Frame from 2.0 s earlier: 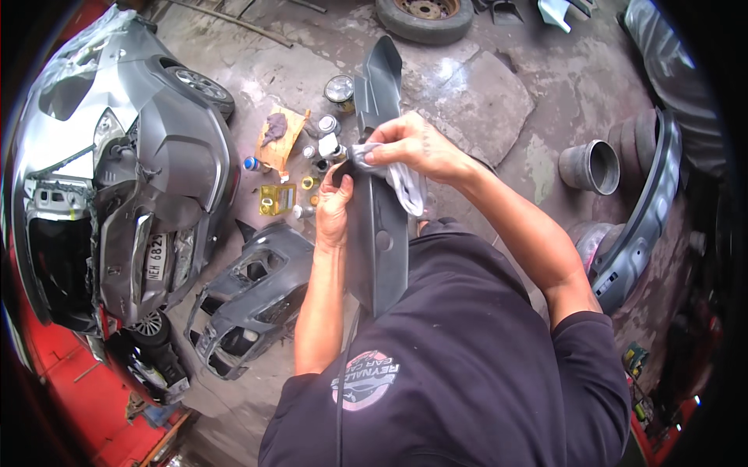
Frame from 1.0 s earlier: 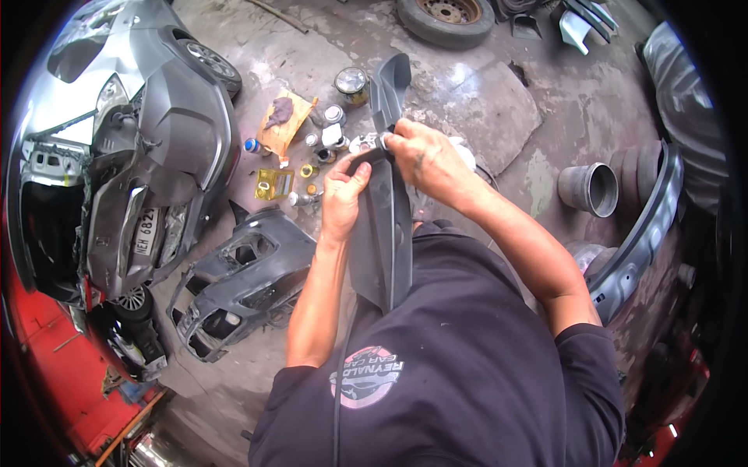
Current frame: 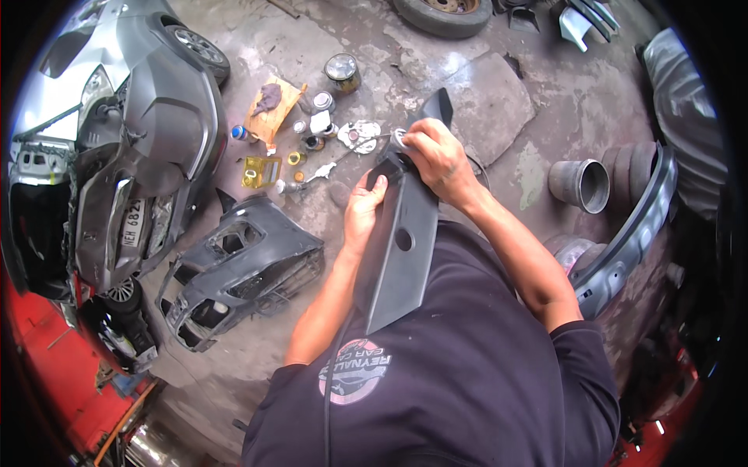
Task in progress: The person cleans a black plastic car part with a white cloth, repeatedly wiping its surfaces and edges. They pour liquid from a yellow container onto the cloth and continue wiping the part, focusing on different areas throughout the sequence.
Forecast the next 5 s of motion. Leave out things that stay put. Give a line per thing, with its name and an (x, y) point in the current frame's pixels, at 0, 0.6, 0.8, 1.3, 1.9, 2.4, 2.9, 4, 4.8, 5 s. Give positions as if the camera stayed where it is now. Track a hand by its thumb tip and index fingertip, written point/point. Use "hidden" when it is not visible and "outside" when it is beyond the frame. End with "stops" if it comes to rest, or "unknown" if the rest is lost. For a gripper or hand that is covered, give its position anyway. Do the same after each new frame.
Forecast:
black plastic car part: (409, 193) (392, 186) (374, 172) (369, 162) (368, 141) (351, 120) (348, 121) (361, 164) (353, 205) (323, 199)
white cloth: (401, 140) (396, 135) (414, 149) (427, 153) (410, 166) (399, 198) (358, 226) (389, 142) (397, 136) (429, 188)
left hand: (376, 177)/(389, 167) (357, 169)/(369, 159) (338, 163)/(354, 157) (329, 160)/(351, 150) (325, 141)/(340, 129) (315, 129)/(328, 116) (317, 129)/(338, 119) (318, 182)/(329, 167) (311, 193)/(322, 173) (288, 161)/(302, 142)
right hand: (412, 151)/(411, 143) (406, 148)/(400, 138) (394, 182)/(387, 171) (385, 169)/(376, 160) (399, 132)/(398, 124) (371, 234)/(363, 230) (373, 228)/(369, 226) (398, 147)/(395, 138) (402, 139)/(395, 124) (402, 156)/(401, 145)

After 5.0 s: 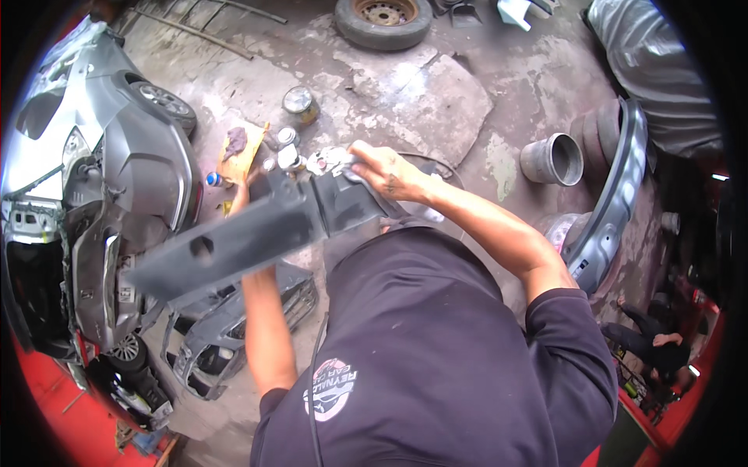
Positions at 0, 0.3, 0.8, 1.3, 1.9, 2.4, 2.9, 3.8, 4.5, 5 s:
black plastic car part: (286, 222) (293, 123) (303, 90) (354, 112) (357, 128) (340, 108) (356, 116) (353, 128) (330, 129) (317, 138)
white cloth: (386, 193) (384, 202) (364, 198) (413, 196) (399, 202) (397, 175) (378, 178) (379, 201) (388, 153) (349, 158)
left hand: (248, 191)/(259, 173) (320, 187)/(324, 147) (335, 148)/(322, 120) (330, 111)/(363, 104) (333, 133)/(373, 127) (339, 144)/(357, 128) (353, 165)/(363, 136) (309, 145)/(363, 140) (289, 149)/(350, 138) (310, 164)/(341, 151)
right hand: (353, 168)/(352, 158) (363, 155)/(358, 153) (363, 177)/(357, 161) (381, 110)/(372, 94) (361, 119)/(344, 105) (390, 104)/(380, 90) (371, 96)/(355, 90) (353, 135)/(341, 123) (338, 196)/(329, 189) (355, 170)/(351, 164)

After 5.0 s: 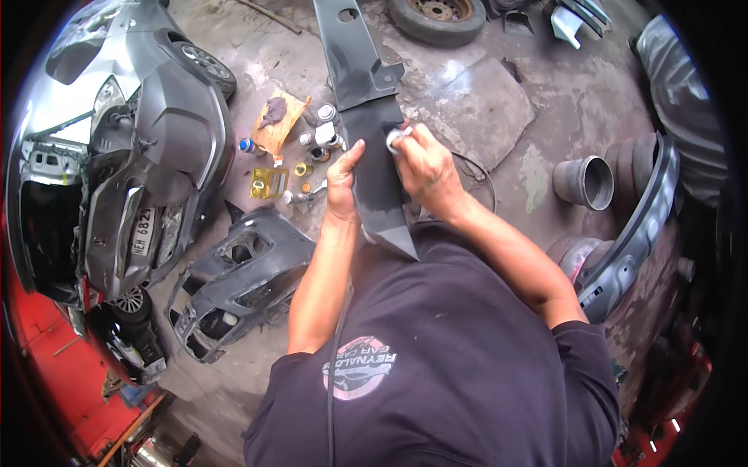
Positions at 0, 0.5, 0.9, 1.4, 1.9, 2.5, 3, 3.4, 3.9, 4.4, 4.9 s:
black plastic car part: (367, 114) (360, 119) (344, 133) (350, 122) (348, 135) (356, 154) (354, 157) (363, 163) (372, 160) (355, 134) (330, 117)
white cloth: (397, 139) (410, 152) (415, 174) (409, 115) (369, 133) (427, 131) (442, 159) (375, 148) (367, 133) (451, 138) (334, 200)
left hand: (357, 139)/(389, 131) (350, 137)/(380, 128) (333, 136)/(369, 117) (350, 144)/(363, 134) (344, 153)/(358, 142) (340, 165)/(360, 163) (339, 177)/(357, 169) (346, 181)/(366, 172) (354, 174)/(372, 166) (322, 139)/(362, 134) (300, 135)/(339, 127)
right hand: (400, 152)/(398, 145) (403, 174)/(399, 166) (414, 211)/(412, 204) (386, 142)/(379, 136) (385, 146)/(377, 138) (396, 168)/(374, 154) (391, 172)/(377, 159) (389, 173)/(372, 161) (392, 154)/(374, 139) (375, 155)/(364, 138) (353, 211)/(353, 209)

